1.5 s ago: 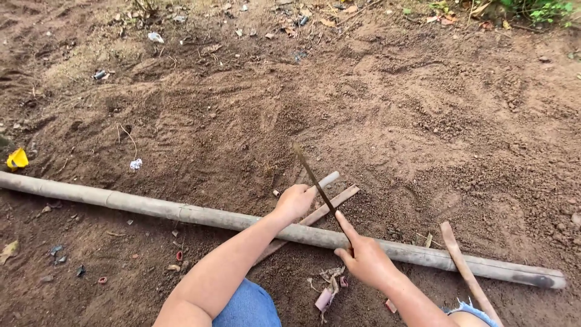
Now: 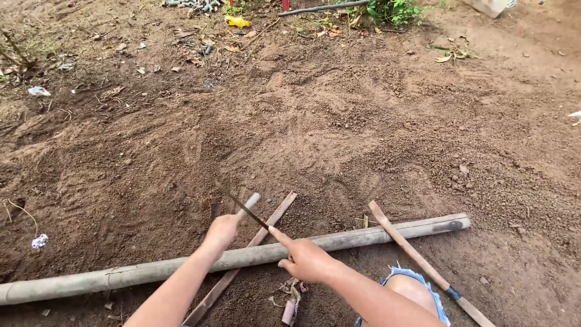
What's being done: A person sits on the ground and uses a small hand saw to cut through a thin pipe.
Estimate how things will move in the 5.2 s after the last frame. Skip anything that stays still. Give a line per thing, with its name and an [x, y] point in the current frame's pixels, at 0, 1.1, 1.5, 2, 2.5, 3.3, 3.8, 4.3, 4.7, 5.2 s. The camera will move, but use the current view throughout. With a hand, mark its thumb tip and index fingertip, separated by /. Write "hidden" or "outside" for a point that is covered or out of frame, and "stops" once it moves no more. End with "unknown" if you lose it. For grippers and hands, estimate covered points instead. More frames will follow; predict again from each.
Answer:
short thin gray pipe: [246, 207] [246, 205] [242, 205] [246, 202] [236, 201] [249, 213] [247, 213] [245, 214] [254, 215] [248, 208]
left hand: [240, 212]/[246, 224] [241, 211]/[247, 220] [238, 210]/[247, 219] [241, 207]/[247, 217] [234, 206]/[239, 212] [244, 219]/[244, 229] [240, 217]/[243, 230] [245, 216]/[249, 228] [248, 219]/[250, 231] [243, 214]/[246, 225]

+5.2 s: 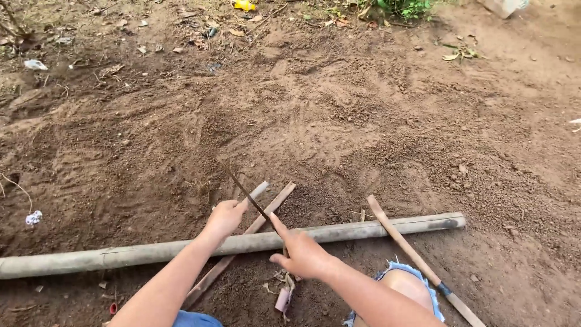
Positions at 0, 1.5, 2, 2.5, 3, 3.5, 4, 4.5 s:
thin dark saw blade: [251, 198] [253, 212] stops
left hand: [245, 204]/[247, 214] [233, 204]/[242, 213] [240, 206]/[247, 213] [237, 206]/[244, 211] [242, 206]/[248, 210] [246, 206]/[251, 211] [238, 202]/[246, 208] [242, 206]/[246, 213]
right hand: [275, 258]/[274, 213] [286, 244]/[276, 227] [286, 243]/[275, 226] [284, 244]/[274, 226] [284, 242]/[275, 225] [288, 243]/[278, 227] stops

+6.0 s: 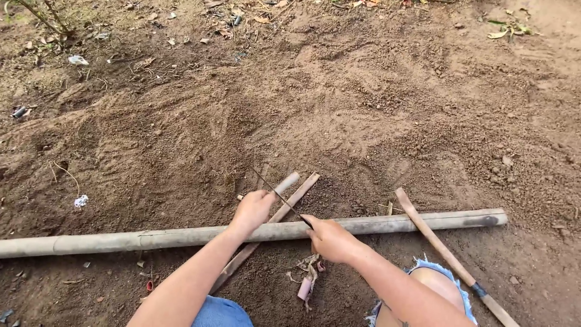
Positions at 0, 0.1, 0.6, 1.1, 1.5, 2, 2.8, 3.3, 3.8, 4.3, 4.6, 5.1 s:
thin dark saw blade: [281, 198] [282, 199] [286, 204] [276, 186] [270, 157] [269, 175] [288, 209] [285, 207] [277, 199] stops
short thin gray pipe: [279, 189] [272, 185] [276, 188] [279, 189] [247, 178] [262, 187] [284, 196] [279, 194] [272, 187] [283, 198] [280, 198] [287, 199]
left hand: [275, 196]/[276, 203] [272, 194]/[274, 200] [274, 194]/[276, 199] [271, 198]/[274, 202] [249, 189]/[257, 190] [258, 196]/[263, 204] [277, 199]/[277, 201] [274, 198]/[275, 202] [271, 196]/[273, 202] [276, 201]/[279, 207] [273, 202]/[276, 209] [282, 199]/[279, 213]
right hand: [311, 234]/[302, 221] [311, 234]/[302, 221] [313, 236]/[304, 222] [316, 228]/[304, 215] [313, 201]/[302, 189] [310, 222]/[299, 209] [308, 233]/[301, 218] stops

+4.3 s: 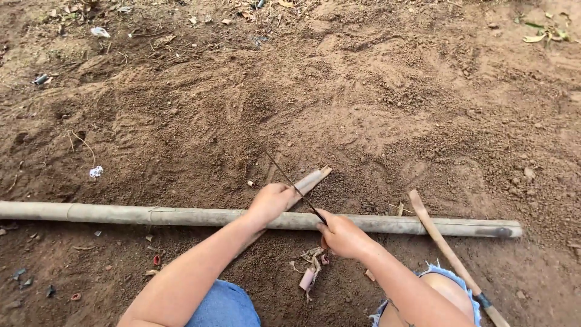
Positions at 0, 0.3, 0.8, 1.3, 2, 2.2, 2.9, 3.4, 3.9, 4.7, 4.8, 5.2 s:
short thin gray pipe: [299, 186] [296, 185] [303, 187] [297, 178] [300, 184] [303, 190] [288, 177] [286, 177] [295, 187] [291, 188] [287, 177] [281, 174]
left hand: [292, 188]/[294, 194] [288, 189]/[291, 197] [298, 187]/[293, 200] [297, 189]/[291, 196] [292, 190]/[294, 196] [294, 193]/[296, 203] [287, 187]/[289, 193] [288, 184]/[284, 194] [287, 187]/[286, 198] [288, 194]/[284, 196] [282, 185]/[282, 195] [275, 181]/[279, 187]
right hand: [321, 225]/[317, 211] [321, 227]/[315, 213] [323, 224]/[315, 210] [323, 225]/[316, 207] [323, 225]/[314, 207] [321, 226]/[314, 210] [321, 225]/[312, 210] [316, 223]/[307, 207] [316, 222]/[306, 212] [315, 224]/[306, 213] [313, 223]/[305, 215] [314, 224]/[309, 207]

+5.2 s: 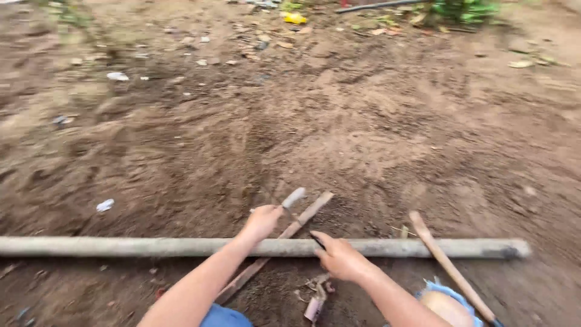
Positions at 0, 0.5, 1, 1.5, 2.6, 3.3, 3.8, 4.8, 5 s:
thin dark saw blade: [295, 217] [300, 221] [283, 210] [276, 204] [286, 215] [281, 209] stops
short thin gray pipe: [286, 203] [275, 197] [267, 190] [265, 192] [273, 198] [275, 201] [284, 208] stops
left hand: [280, 211]/[284, 216] [268, 202]/[275, 212] [262, 198]/[269, 209] [258, 201]/[265, 207] [269, 204]/[273, 215] [270, 206]/[276, 218] [281, 208]/[283, 222] stops
right hand: [320, 253]/[315, 236] [321, 255]/[308, 226] [330, 257]/[315, 230] stops

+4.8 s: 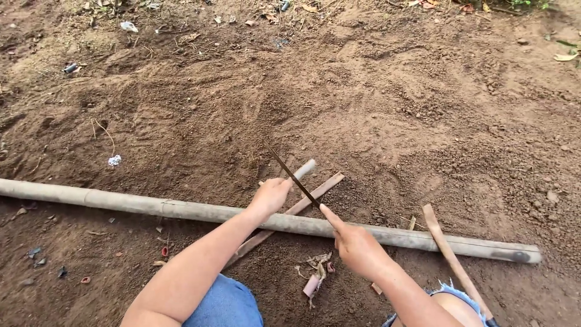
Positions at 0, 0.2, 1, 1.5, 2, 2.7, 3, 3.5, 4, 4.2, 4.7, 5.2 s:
short thin gray pipe: [296, 176] [295, 176] [291, 175] [302, 180] [296, 177] [300, 177] [295, 174] [307, 184] [303, 177] [302, 179] [302, 178] [309, 184]
left hand: [288, 182]/[292, 194] [288, 182]/[293, 193] [288, 179]/[291, 188] [300, 183]/[300, 196] [292, 180]/[296, 189] [295, 180]/[297, 192] [290, 179]/[293, 188] [305, 183]/[300, 195] [297, 183]/[297, 191] [298, 181]/[298, 194] [298, 182]/[295, 194] [303, 186]/[300, 198]

